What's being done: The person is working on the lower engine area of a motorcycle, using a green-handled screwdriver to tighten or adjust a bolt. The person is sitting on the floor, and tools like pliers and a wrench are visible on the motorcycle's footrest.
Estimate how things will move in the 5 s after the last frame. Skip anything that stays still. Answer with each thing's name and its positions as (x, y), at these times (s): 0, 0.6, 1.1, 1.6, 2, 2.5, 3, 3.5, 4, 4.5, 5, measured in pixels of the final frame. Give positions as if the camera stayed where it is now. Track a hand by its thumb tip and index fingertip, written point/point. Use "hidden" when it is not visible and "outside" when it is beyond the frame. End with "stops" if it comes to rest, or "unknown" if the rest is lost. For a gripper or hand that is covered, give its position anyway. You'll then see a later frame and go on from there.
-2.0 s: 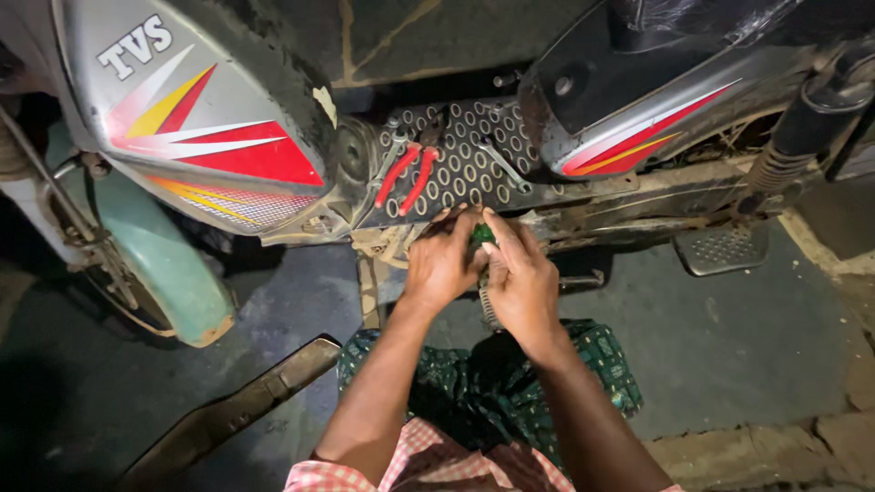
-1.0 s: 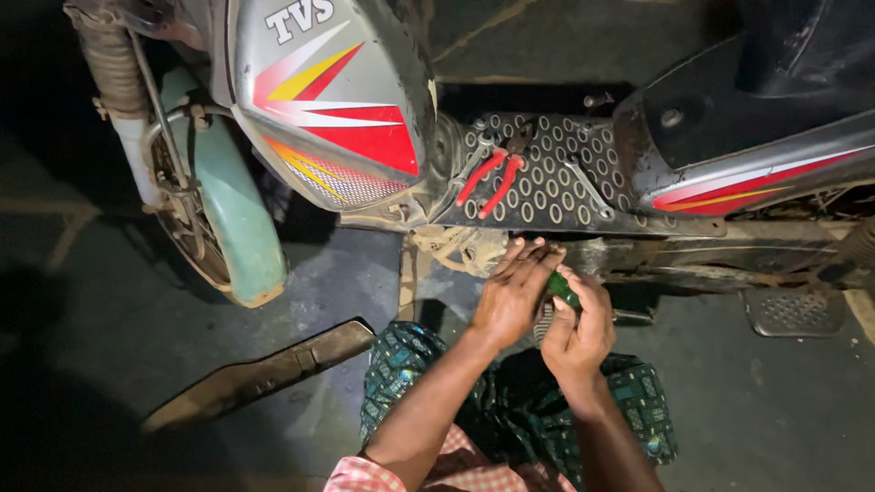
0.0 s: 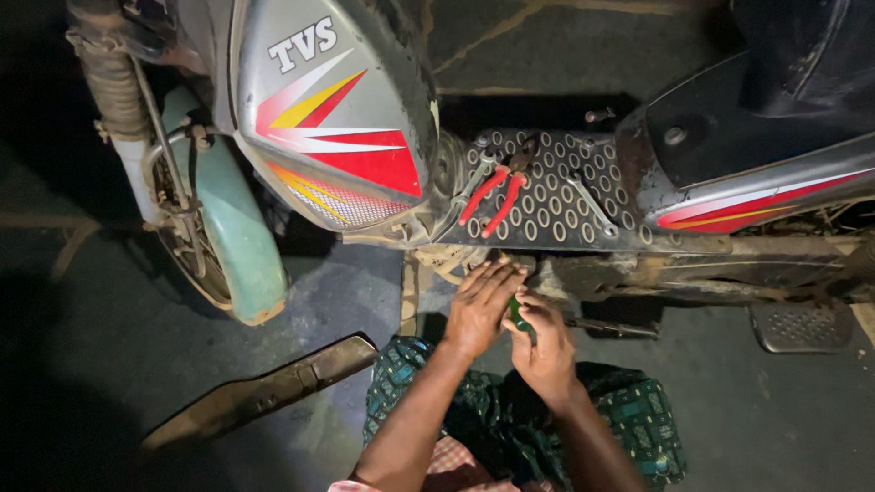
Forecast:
green-handled screwdriver: (517, 312) (511, 309) (510, 310) (505, 307) (499, 302) (498, 306) stops
left hand: (513, 303)/(520, 268) (508, 303)/(514, 269) (508, 305)/(514, 271) (506, 307)/(509, 273) (509, 303)/(511, 283) (510, 303)/(506, 288) (513, 309)/(509, 288) (507, 318)/(506, 281) (502, 311)/(498, 295) (499, 314)/(493, 297) (500, 318)/(503, 298)
right hand: (511, 318)/(525, 308) (508, 318)/(522, 307) (506, 321)/(522, 311) (495, 320)/(517, 309) (493, 328)/(506, 311) (488, 326)/(498, 314) (500, 334)/(494, 315) (501, 335)/(497, 317) (489, 333)/(496, 319) (483, 336)/(487, 326) (481, 340)/(488, 330)

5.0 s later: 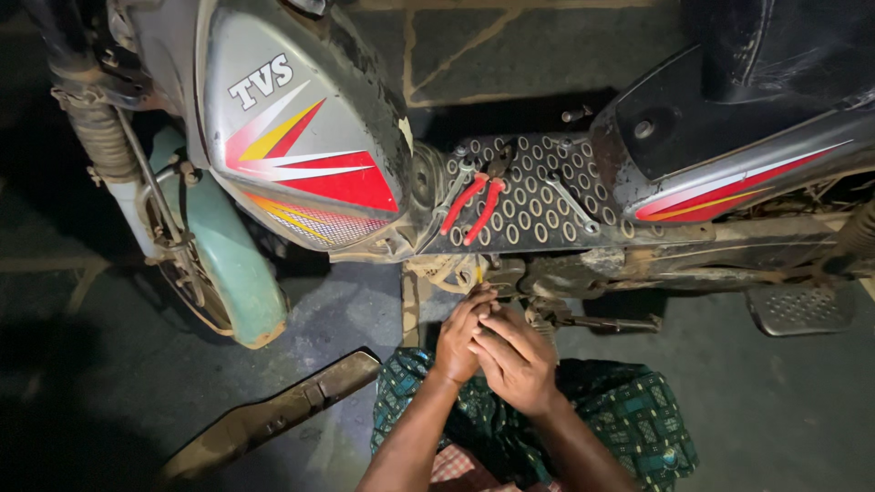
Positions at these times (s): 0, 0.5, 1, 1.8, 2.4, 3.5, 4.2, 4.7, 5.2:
green-handled screwdriver: (484, 313) (484, 311) (482, 309) (480, 305) (478, 313) (474, 302) (460, 302) (465, 319) (492, 323)
left hand: (493, 319)/(494, 300) (493, 320)/(494, 301) (491, 314)/(492, 295) (489, 313)/(482, 289) (492, 312)/(486, 293) (486, 305)/(484, 287) (470, 307)/(467, 288) (474, 314)/(467, 290) (506, 326)/(503, 301)
right hand: (473, 343)/(478, 332) (475, 343)/(478, 330) (473, 340)/(478, 328) (481, 336)/(470, 326) (462, 337)/(478, 325) (464, 334)/(468, 315) (455, 330)/(457, 316) (450, 344)/(478, 319) (491, 350)/(492, 334)

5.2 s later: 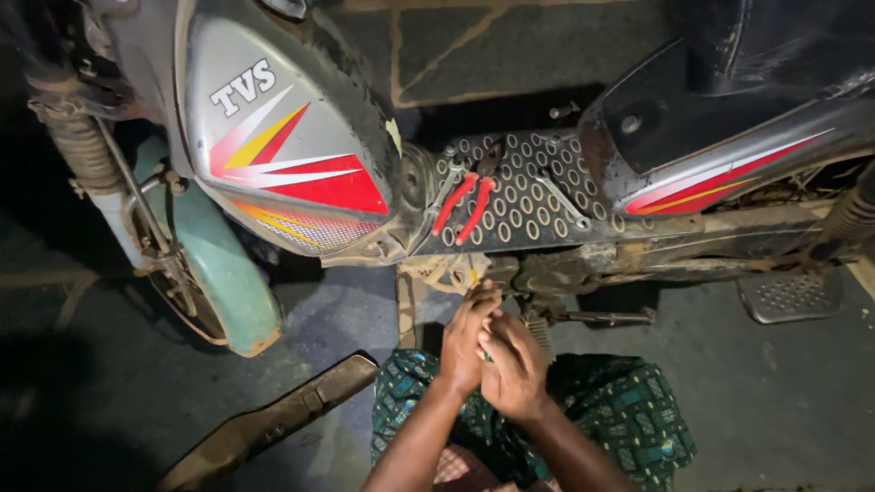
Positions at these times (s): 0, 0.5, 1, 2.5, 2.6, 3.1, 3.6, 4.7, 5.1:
green-handled screwdriver: (485, 323) (480, 321) (484, 309) (553, 274) (555, 272) (573, 275) (550, 264) (552, 256) (553, 255)
left hand: (500, 325)/(496, 300) (488, 316)/(480, 292) (491, 321)/(489, 291) (549, 283)/(551, 244) (551, 284)/(553, 245) (546, 282)/(545, 256) (550, 280)/(549, 249) (546, 266)/(555, 239) (546, 265)/(538, 239)
right hand: (485, 349)/(485, 333) (465, 336)/(491, 326) (477, 346)/(471, 327) (563, 283)/(569, 254) (565, 277)/(571, 259) (548, 263)/(576, 266) (565, 271)/(562, 252) (558, 262)/(565, 251) (562, 264)/(570, 248)

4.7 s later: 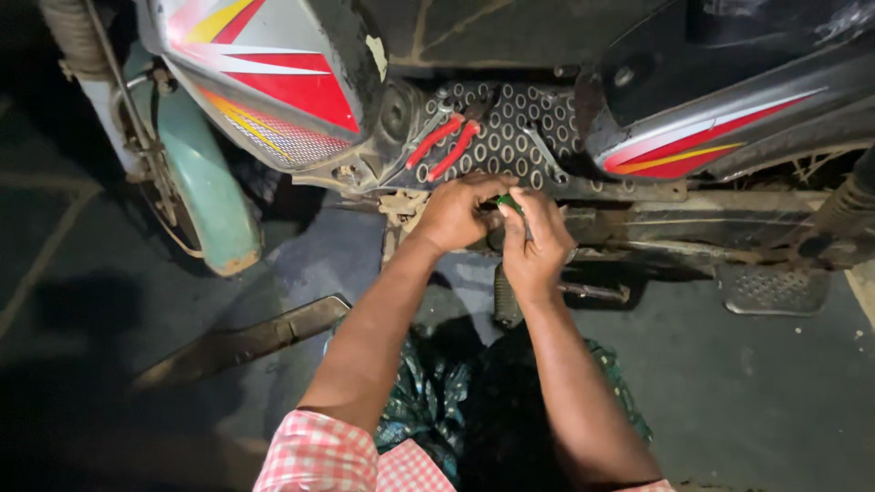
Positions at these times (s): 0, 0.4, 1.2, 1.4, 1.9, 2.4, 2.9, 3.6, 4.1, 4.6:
green-handled screwdriver: (507, 202) (508, 202) (502, 207) (497, 201) (488, 199) (498, 208) (500, 196) (499, 201) (498, 201) (502, 206)
left hand: (504, 217)/(516, 188) (505, 217)/(500, 188) (494, 221)/(497, 190) (494, 216)/(497, 185) (494, 219)/(494, 189) (485, 222)/(505, 199) (467, 209)/(510, 183) (495, 220)/(507, 187) (495, 223)/(502, 186) (492, 220)/(502, 194)
right hand: (509, 205)/(516, 192) (512, 206)/(520, 188) (507, 210)/(517, 185) (510, 209)/(516, 176) (499, 198)/(504, 182) (490, 212)/(501, 198) (501, 199)/(507, 184) (503, 201)/(508, 169) (504, 206)/(502, 182) (489, 210)/(502, 178)

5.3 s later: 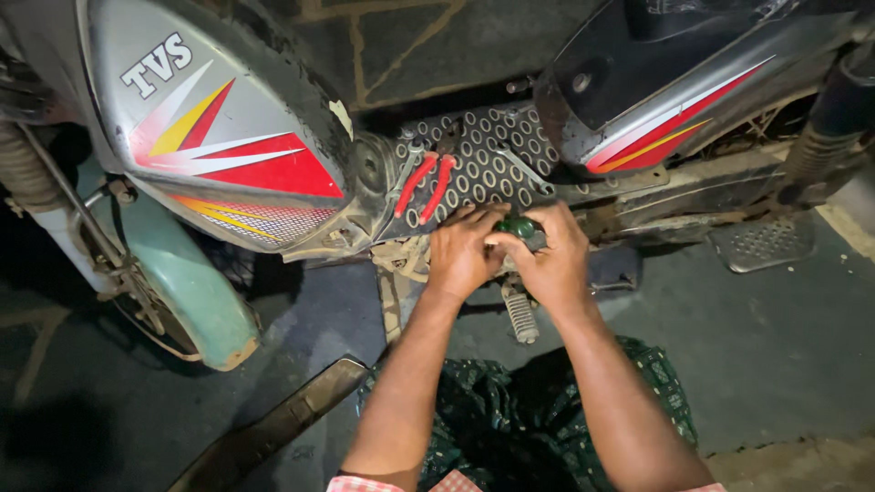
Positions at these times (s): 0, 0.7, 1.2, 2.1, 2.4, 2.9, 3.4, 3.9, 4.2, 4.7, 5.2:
green-handled screwdriver: (514, 227) (512, 224) (499, 228) (512, 233) (525, 227) (506, 231) (518, 220) (533, 222) stops
left hand: (501, 244)/(506, 210) (497, 243)/(505, 208) (502, 245)/(502, 210) (510, 244)/(520, 208) (506, 246)/(522, 206) (506, 241)/(520, 202) (502, 238)/(515, 204) (513, 239)/(520, 209) (512, 234)/(521, 204) (513, 236)/(527, 204) (513, 209)/(519, 200)
right hand: (493, 234)/(524, 219) (492, 234)/(528, 218) (504, 235)/(509, 217) (491, 237)/(518, 222) (499, 232)/(533, 217) (508, 232)/(508, 211) (499, 232)/(525, 202) (504, 225)/(540, 209) (535, 217)/(523, 193) (508, 235)/(529, 214) (528, 211)/(533, 207)

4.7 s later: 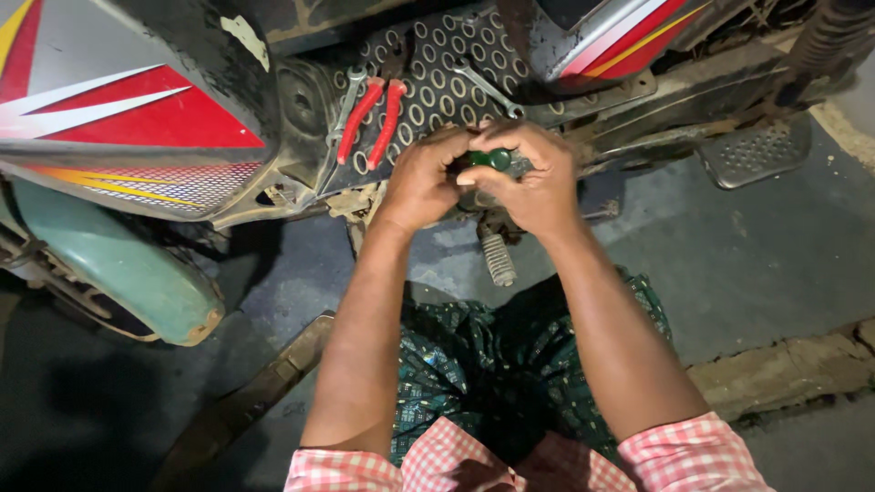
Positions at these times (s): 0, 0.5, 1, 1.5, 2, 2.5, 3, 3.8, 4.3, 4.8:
green-handled screwdriver: (489, 160) (488, 155) (478, 152) (478, 167) (460, 180) (444, 185) (438, 200) (401, 180) (393, 188) (382, 208)
red-handled pliers: (379, 101) (379, 101) (379, 101) (379, 101) (379, 101) (379, 101) (379, 101) (365, 105) (365, 100) (357, 107)
left hand: (473, 176)/(484, 137) (468, 143)/(476, 133) (457, 186)/(459, 143) (455, 190)/(458, 158) (458, 191)/(465, 147) (459, 186)/(467, 143) (458, 182)/(464, 150) (379, 184)/(378, 151) (352, 190)/(366, 146) (382, 209)/(378, 173)
right hand: (463, 175)/(483, 148) (480, 144)/(488, 139) (477, 135)/(482, 136) (448, 149)/(467, 153) (431, 187)/(448, 166) (428, 200)/(432, 158) (411, 201)/(419, 180) (397, 186)/(388, 162) (391, 192)/(383, 173) (360, 221)/(366, 192)

